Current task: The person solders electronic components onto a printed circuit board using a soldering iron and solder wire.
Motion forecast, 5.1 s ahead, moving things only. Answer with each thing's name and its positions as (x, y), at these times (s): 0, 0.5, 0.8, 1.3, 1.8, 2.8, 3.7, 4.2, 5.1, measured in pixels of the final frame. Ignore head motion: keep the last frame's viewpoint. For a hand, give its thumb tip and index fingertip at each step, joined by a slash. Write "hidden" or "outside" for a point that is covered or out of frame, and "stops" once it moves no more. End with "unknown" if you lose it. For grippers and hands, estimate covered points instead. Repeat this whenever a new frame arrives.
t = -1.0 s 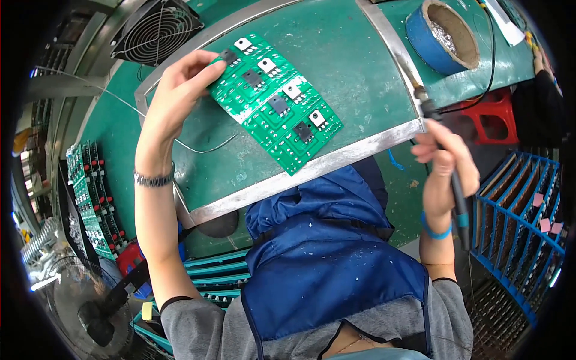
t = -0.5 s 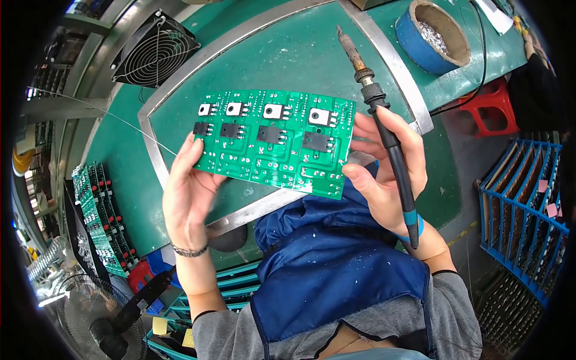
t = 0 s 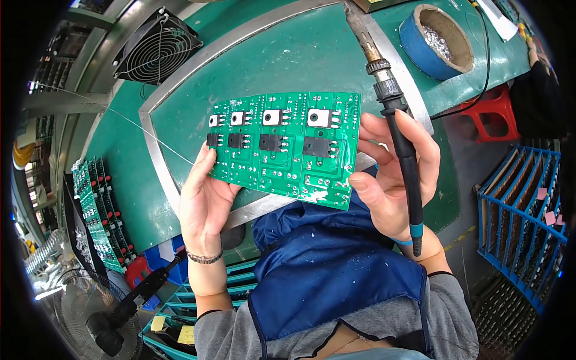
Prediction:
green circuit board with transistors: (279, 147) (279, 148) (281, 143) (281, 144) (278, 149) (278, 155) (278, 155) (278, 157) (263, 161)
black soldering iron: (396, 117) (399, 115) (398, 108) (399, 106) (401, 99) (406, 100) (409, 103) (406, 103) hidden
left hand: (206, 152)/(221, 129) (193, 161)/(209, 136) (190, 162)/(212, 139) (184, 172)/(202, 146) (182, 178)/(204, 145) (179, 192)/(197, 152) (184, 194)/(202, 153) (186, 196)/(202, 154) (204, 204)/(213, 154)
right hand: (344, 185)/(396, 110) (353, 179)/(402, 107) (361, 162)/(401, 93) (374, 154)/(405, 89) (391, 147)/(407, 90) (394, 152)/(415, 94) (397, 151)/(416, 95) (400, 150)/(415, 94) unknown

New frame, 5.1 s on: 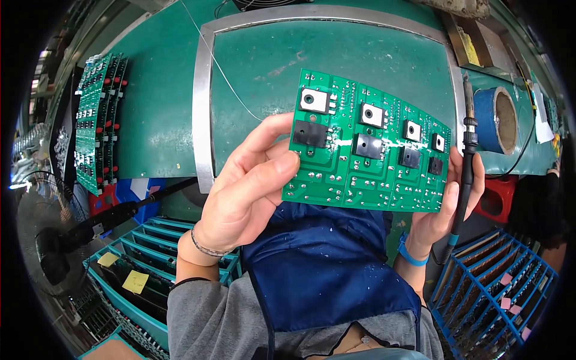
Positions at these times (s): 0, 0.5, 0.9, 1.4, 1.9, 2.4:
green circuit board with transistors: (373, 147) (373, 150) (373, 154) (359, 158) (325, 156) (76, 126)
black soldering iron: hidden hidden (466, 159) (469, 162) (466, 161) (444, 135)
left hand: (285, 158)/(307, 109) (288, 172)/(307, 113) (289, 179)/(310, 120) (264, 183)/(286, 125) (224, 180)/(238, 132) (69, 184)/(67, 172)

